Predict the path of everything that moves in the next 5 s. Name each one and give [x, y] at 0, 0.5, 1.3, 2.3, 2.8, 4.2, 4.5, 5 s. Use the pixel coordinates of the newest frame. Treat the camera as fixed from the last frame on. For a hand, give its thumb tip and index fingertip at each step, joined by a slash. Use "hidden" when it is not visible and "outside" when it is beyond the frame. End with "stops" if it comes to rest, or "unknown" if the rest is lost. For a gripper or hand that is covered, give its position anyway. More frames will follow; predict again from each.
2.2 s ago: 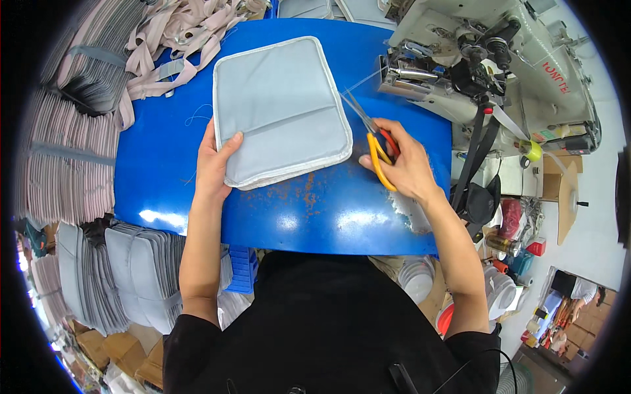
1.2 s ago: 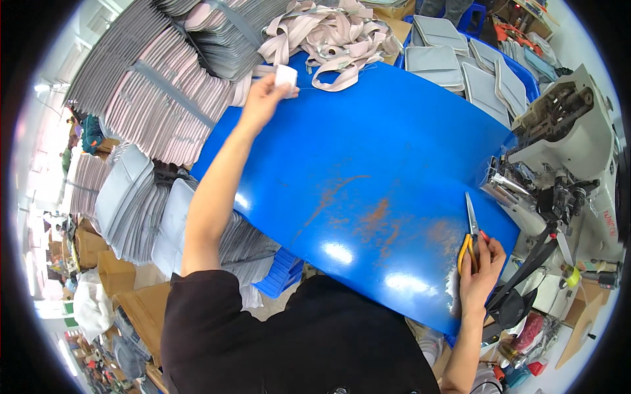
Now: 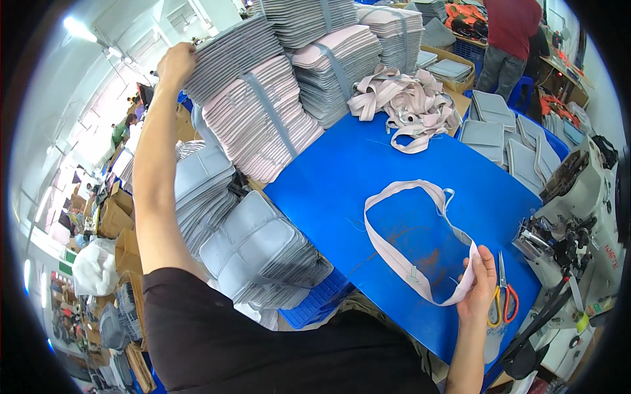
pale pink zipper loop: [419, 241] [400, 206] [471, 262] [469, 249] [470, 250] [496, 241] [513, 238] hidden
grey fabric panel with mesh pocket: [219, 34] [441, 239] [442, 286] [445, 281] [443, 278] [467, 263] [475, 250] [475, 245]
left hand: [201, 51]/[196, 44] [429, 279]/[443, 270] [458, 256]/[458, 246] [461, 228]/[458, 216] [459, 227]/[458, 217] [501, 211]/[499, 204] [518, 201]/[522, 197] [517, 198]/[528, 193]
right hand: [477, 259]/[480, 244] [448, 244]/[430, 247] [466, 281]/[467, 279] [466, 289]/[470, 288] [467, 287]/[468, 284] [492, 273]/[485, 267] [512, 261]/[503, 255] [519, 255]/[509, 249]

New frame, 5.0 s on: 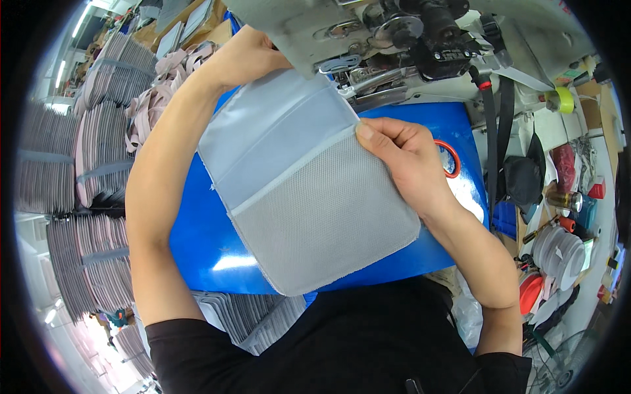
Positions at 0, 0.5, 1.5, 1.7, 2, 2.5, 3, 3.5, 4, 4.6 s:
pale pink zipper loop: hidden hidden [369, 220] [349, 210] [340, 171] [347, 153] [363, 137] [379, 204] [344, 154] [354, 147]
grey fabric panel with mesh pocket: [301, 177] [320, 166] [292, 150] [285, 128] [274, 95] [229, 102] [320, 149] [286, 150] [251, 86] [249, 173]
left hand: [301, 65]/[312, 42] [318, 182]/[326, 124] [286, 230]/[339, 195] [274, 206]/[333, 171] [258, 144]/[320, 117] [281, 148]/[319, 107] [354, 201]/[364, 144] [289, 218]/[345, 183] [266, 125]/[313, 99] [311, 154]/[330, 111]
right hand: [361, 130]/[346, 132] [364, 118]/[347, 116] [370, 159]/[354, 140] [361, 143]/[344, 123] [352, 117]/[337, 104] [347, 118]/[336, 111] [357, 138]/[343, 117] [370, 171]/[359, 131] [350, 120]/[338, 111] [347, 118]/[339, 109]

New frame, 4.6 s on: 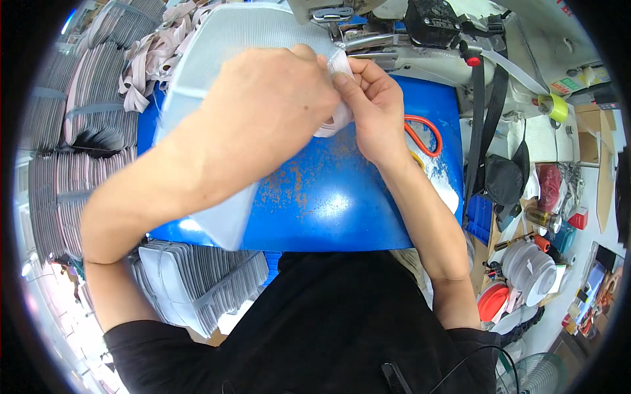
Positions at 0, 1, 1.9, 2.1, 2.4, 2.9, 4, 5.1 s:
pale pink zipper loop: [339, 103] [360, 130] [320, 123] [333, 141] [366, 178] [342, 84] [356, 140] [262, 118]
grey fabric panel with mesh pocket: [232, 108] [291, 122] [262, 63] [272, 88] [285, 114] [280, 93] [282, 103] [261, 87]
left hand: [295, 96]/[322, 61] [275, 200]/[333, 173] [274, 63]/[318, 46] [298, 87]/[327, 58] [346, 106]/[345, 68] [275, 147]/[300, 105] [322, 157]/[358, 137] [288, 75]/[326, 56]
right hand: [338, 74]/[331, 66] [359, 141]/[346, 113] [339, 72]/[334, 63] [340, 73]/[334, 64] [344, 101]/[340, 84] [331, 155]/[345, 142] [352, 142]/[343, 127] [325, 67]/[331, 63]

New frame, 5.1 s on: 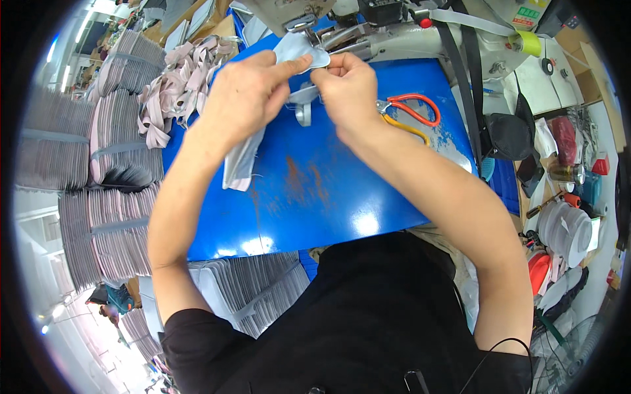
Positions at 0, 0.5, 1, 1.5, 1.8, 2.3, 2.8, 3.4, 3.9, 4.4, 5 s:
pale pink zipper loop: [271, 123] [287, 146] [309, 145] [346, 115] hidden hidden hidden hidden [305, 149] [307, 120] [306, 155]
grey fabric panel with mesh pocket: [264, 98] [268, 121] [278, 117] [318, 129] [330, 137] [317, 125] [296, 127] [292, 127] [276, 99] [276, 72] [250, 133]
left hand: [284, 83]/[310, 60] [292, 80]/[309, 57] [309, 80]/[311, 57] [318, 84]/[319, 61] [322, 105]/[335, 75] [273, 100]/[263, 74] [239, 136]/[230, 113] [233, 133]/[225, 112] [219, 90]/[212, 72] [217, 77]/[230, 70] [227, 157]/[231, 150]
right hand: [314, 71]/[319, 67] [321, 71]/[322, 70] [323, 66]/[323, 69] [333, 83]/[332, 78] [343, 90]/[330, 84] [332, 64]/[319, 68] [420, 27]/[398, 44] [346, 108]/[334, 99] [336, 79]/[324, 70] unknown

